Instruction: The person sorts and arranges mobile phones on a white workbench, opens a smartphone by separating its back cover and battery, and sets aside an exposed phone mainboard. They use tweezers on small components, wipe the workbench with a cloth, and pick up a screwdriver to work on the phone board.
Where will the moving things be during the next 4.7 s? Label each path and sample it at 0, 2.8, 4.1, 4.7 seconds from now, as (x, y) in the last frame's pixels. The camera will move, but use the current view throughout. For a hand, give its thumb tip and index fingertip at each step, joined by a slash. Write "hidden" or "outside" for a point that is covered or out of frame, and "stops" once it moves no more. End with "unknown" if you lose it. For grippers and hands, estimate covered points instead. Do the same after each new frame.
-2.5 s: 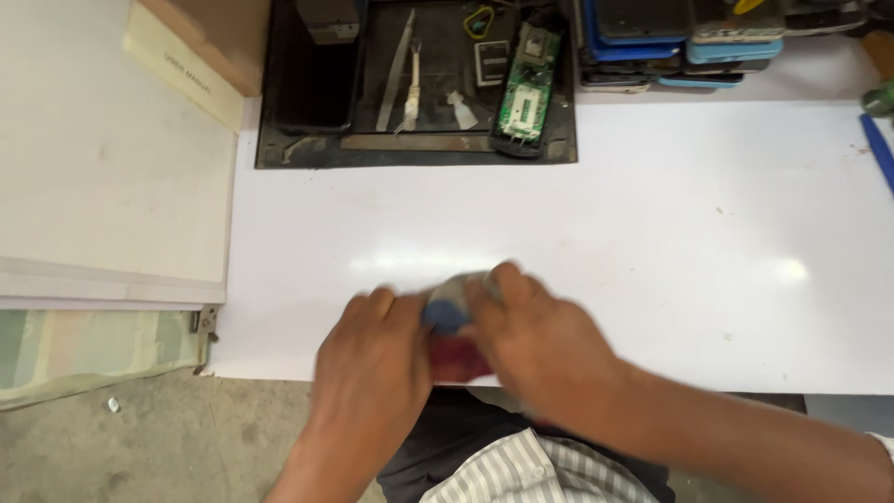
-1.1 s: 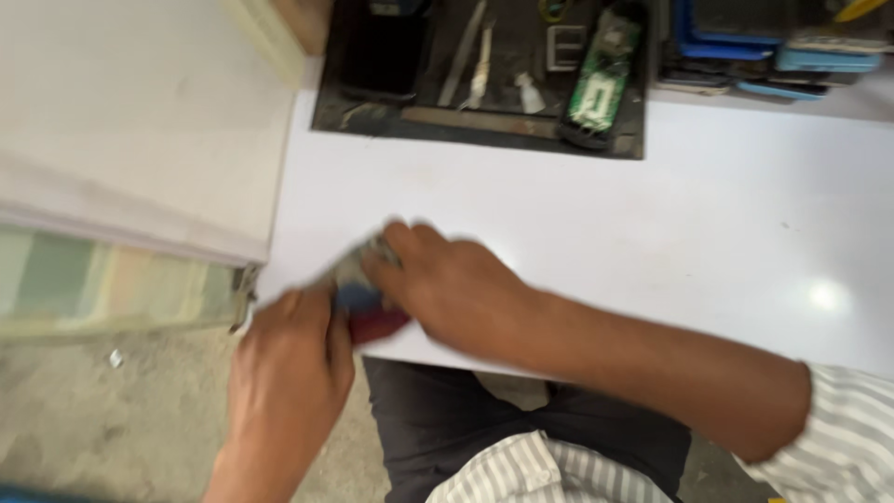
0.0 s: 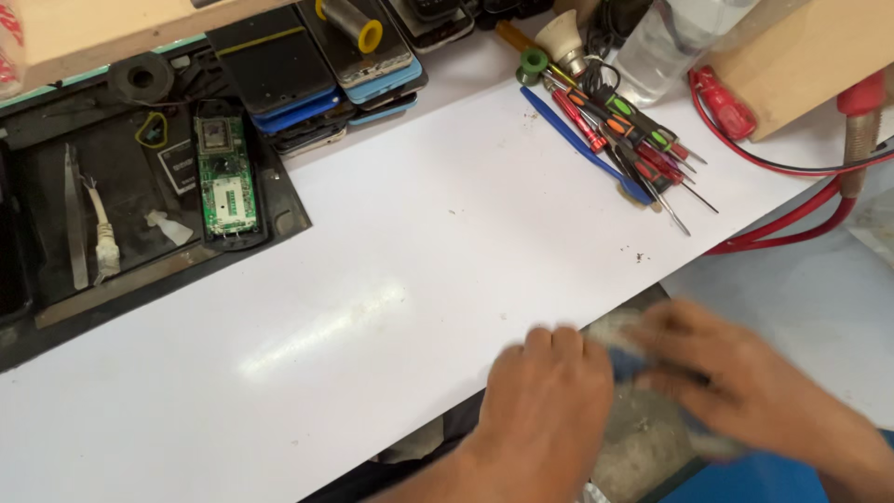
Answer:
blue, grey and red cloth: (636, 366) (526, 204) (529, 179) (527, 183)
black keypad phone with exposed green board: (226, 175) (226, 175) (231, 154) (168, 171)
left hand: (573, 405)/(573, 372) (282, 470)/(288, 486) (288, 196)/(213, 168) (223, 184)/(156, 175)
right hand: (645, 382)/(622, 331) (511, 217)/(522, 174) (534, 196)/(552, 175) (530, 199)/(546, 176)

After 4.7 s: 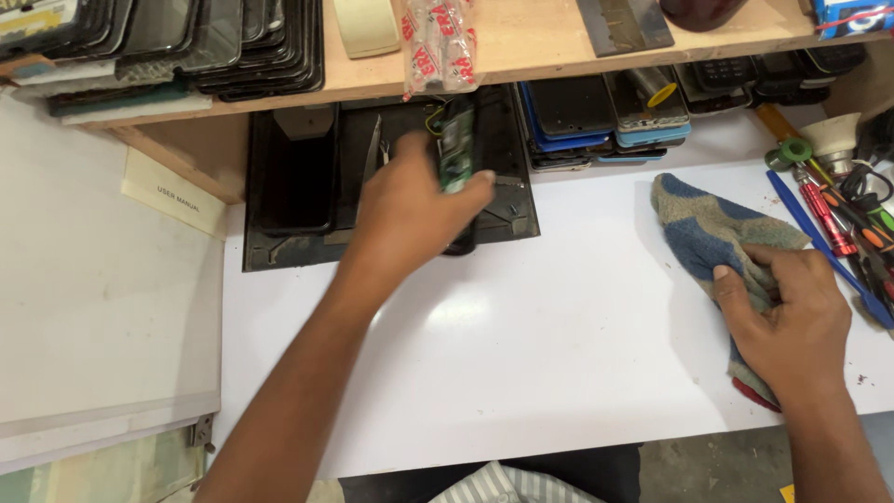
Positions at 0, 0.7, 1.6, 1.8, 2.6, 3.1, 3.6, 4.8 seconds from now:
blue, grey and red cloth: (726, 258) (731, 256) (581, 370) (611, 401) outside outside hidden hidden
black keypad phone with exposed green board: (458, 161) (419, 213) (395, 238) (385, 243) (366, 247) (354, 245) (356, 244) (418, 268)
left hand: (483, 181)/(429, 157) (413, 220)/(431, 198) (414, 242)/(436, 216) (408, 248)/(431, 229) (385, 253)/(404, 236) (375, 260)/(401, 238) (380, 259)/(400, 240) (453, 286)/(450, 238)
right hand: (725, 274)/(750, 258) (740, 275)/(770, 258) (583, 428)/(577, 373) (613, 461)/(608, 403) outside outside outside (805, 268)/(890, 249)

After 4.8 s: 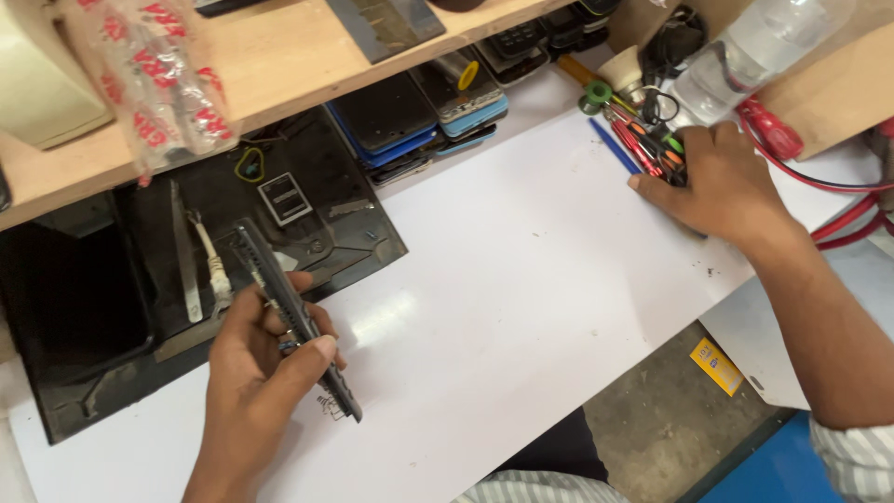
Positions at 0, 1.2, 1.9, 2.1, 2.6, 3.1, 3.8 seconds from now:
black keypad phone with exposed green board: (296, 319) (340, 312) (365, 337) (373, 343) (367, 352) (370, 356) hidden
bunch of screwdrivers and blue brush: (654, 151) (527, 264) (506, 252) stops
small green spool: (595, 98) (464, 151) (558, 141) stops
pair of green and black screwdrivers: (696, 147) (696, 147) (696, 147) (567, 226) (626, 159) (625, 138) (576, 261)
left hand: (324, 342)/(305, 286) (359, 354)/(300, 279) (382, 373)/(329, 300) (397, 374)/(336, 308) (390, 357)/(335, 306) (370, 341)/(333, 309) (426, 356)/(379, 277)
right hand: (635, 187)/(687, 149) (459, 161)/(481, 142) (570, 162)/(591, 130) (550, 220)/(566, 208) (609, 156)/(609, 156) (604, 152)/(615, 156) (550, 302)/(539, 304)

